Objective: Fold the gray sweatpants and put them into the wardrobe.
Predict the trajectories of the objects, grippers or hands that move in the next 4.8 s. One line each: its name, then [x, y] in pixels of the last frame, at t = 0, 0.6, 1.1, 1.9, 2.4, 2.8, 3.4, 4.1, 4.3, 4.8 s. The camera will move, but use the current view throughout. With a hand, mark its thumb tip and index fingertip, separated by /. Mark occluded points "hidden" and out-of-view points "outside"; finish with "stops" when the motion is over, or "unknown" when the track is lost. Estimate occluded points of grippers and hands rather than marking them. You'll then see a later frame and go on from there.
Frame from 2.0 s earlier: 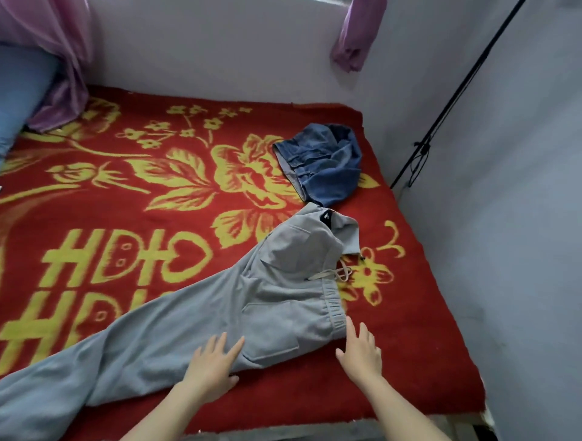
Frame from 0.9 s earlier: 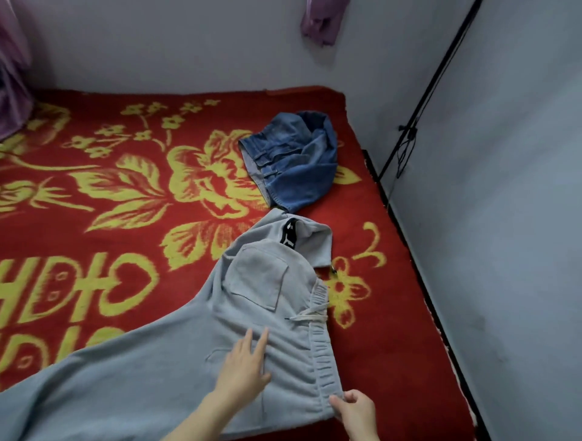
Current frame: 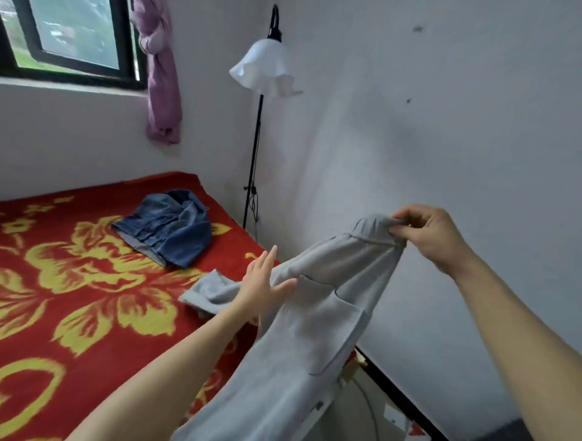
gray sweatpants: [296, 346] outside outside outside [454, 241] [194, 275] [131, 362] outside outside outside
left hand: [295, 278]/[274, 245] [524, 137]/[487, 97] [570, 227]/[536, 201] [518, 264]/[511, 255] [314, 67]/[316, 76] [58, 159]/[44, 173] [6, 379]/[11, 371] outside outside outside
right hand: [388, 230]/[389, 224] outside outside outside [558, 79]/outside [294, 153]/[293, 138] [231, 276]/[222, 281] outside outside [156, 257]/[143, 252]

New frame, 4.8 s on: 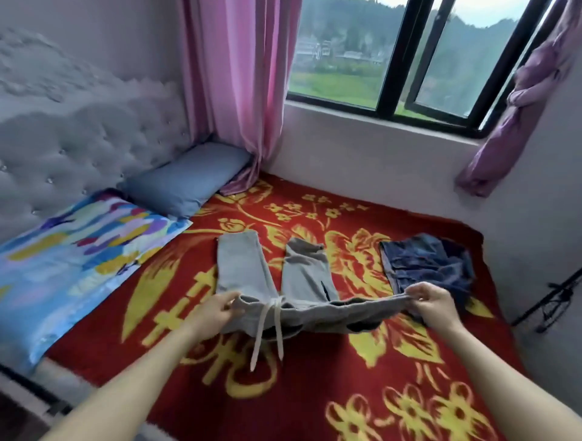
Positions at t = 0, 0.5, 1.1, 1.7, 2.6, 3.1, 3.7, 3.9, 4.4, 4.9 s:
gray sweatpants: [296, 296] [292, 381] [297, 400] [269, 354] [269, 354] [274, 386] [320, 370] [316, 349] [309, 340] [306, 319]
left hand: [243, 309]/[247, 308] outside outside [217, 346]/[216, 324] [220, 418]/[215, 398] [224, 406]/[223, 406] [331, 341]/[324, 337] [345, 400]/[340, 376] [273, 343]/[273, 327] [256, 296]/[252, 303]
right hand: [410, 307]/[405, 295] outside outside [292, 358]/[288, 342] outside outside outside outside [313, 392]/[328, 382] [306, 330]/[315, 324]

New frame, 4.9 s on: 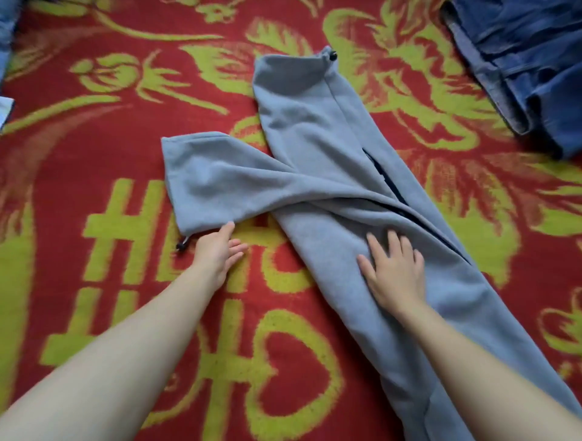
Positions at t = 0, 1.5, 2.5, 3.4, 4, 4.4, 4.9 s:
gray sweatpants: [350, 232] [364, 246] [388, 275] outside [453, 258] [388, 235] [386, 236]
left hand: [233, 223]/[232, 233] [321, 236]/[301, 218] outside outside [385, 126]/[400, 168] [385, 374]/[366, 317] [379, 345]/[347, 345]
right hand: [358, 255]/[369, 233] [440, 274]/[446, 259] outside outside outside [443, 337]/[445, 298] [484, 302]/[489, 294]

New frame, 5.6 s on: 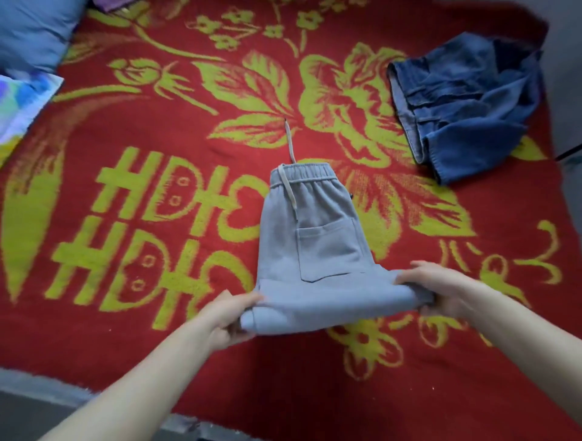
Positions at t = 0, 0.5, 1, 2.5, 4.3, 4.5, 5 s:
gray sweatpants: [318, 264] [304, 190] [302, 188] hidden hidden hidden hidden
left hand: [266, 300]/[258, 299] [295, 260]/[297, 207] [289, 275]/[292, 226] unknown
right hand: [393, 286]/[399, 276] [334, 259]/[317, 216] [332, 224]/[319, 220] unknown

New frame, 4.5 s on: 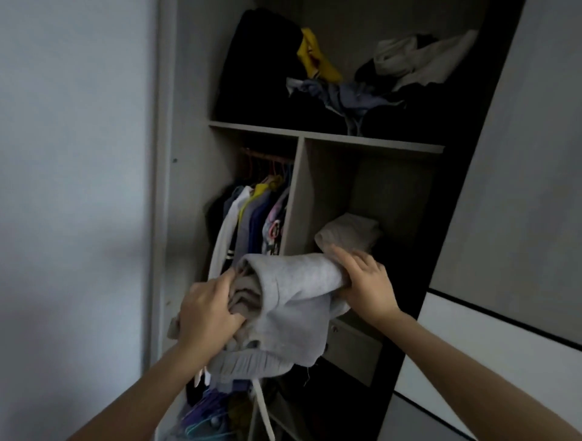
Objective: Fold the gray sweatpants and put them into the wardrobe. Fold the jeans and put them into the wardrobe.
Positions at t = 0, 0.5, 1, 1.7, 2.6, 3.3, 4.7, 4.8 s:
gray sweatpants: [282, 309] [301, 261] [385, 245] [386, 250] [368, 253] hidden hidden hidden
left hand: [244, 305]/[233, 277] [290, 258]/[288, 237] [405, 289]/[415, 269] [362, 297]/[380, 280] [354, 357]/[362, 357] unknown
right hand: [339, 284]/[333, 241] [326, 244]/[328, 233] [435, 261]/[437, 269] [406, 280]/[420, 269] outside/[405, 424] unknown

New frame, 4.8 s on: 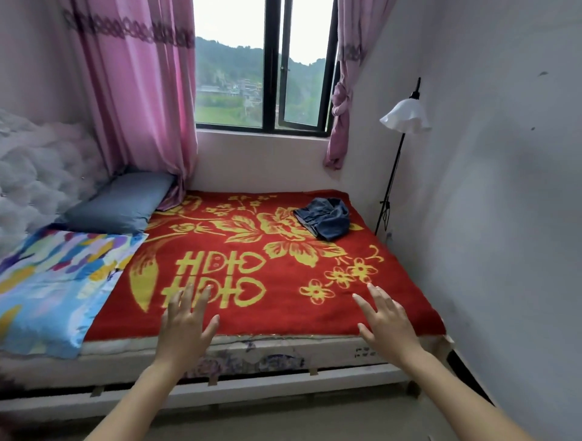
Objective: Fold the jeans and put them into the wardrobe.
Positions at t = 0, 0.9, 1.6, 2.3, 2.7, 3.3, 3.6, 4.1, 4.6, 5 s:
blue jeans: [324, 218] [324, 218] [324, 218] [324, 218] [324, 218] [324, 216] [321, 221] [330, 234] [355, 246] [382, 266]
left hand: [218, 315]/[206, 284] [279, 249]/[272, 242] [278, 239]/[269, 233] [299, 260]/[291, 253] [300, 262]/[291, 244] [299, 268]/[287, 252] [299, 265]/[287, 250] [314, 278]/[314, 248] [336, 276]/[332, 263] [338, 266]/[336, 269]
right hand: [355, 319]/[352, 288] [357, 255]/[359, 243] [335, 232]/[329, 224] [343, 251]/[339, 244] [330, 257]/[325, 250] [320, 236]/[321, 237] [333, 241]/[333, 245] [351, 268]/[346, 263] [388, 241]/[382, 237] [433, 245]/[427, 238]

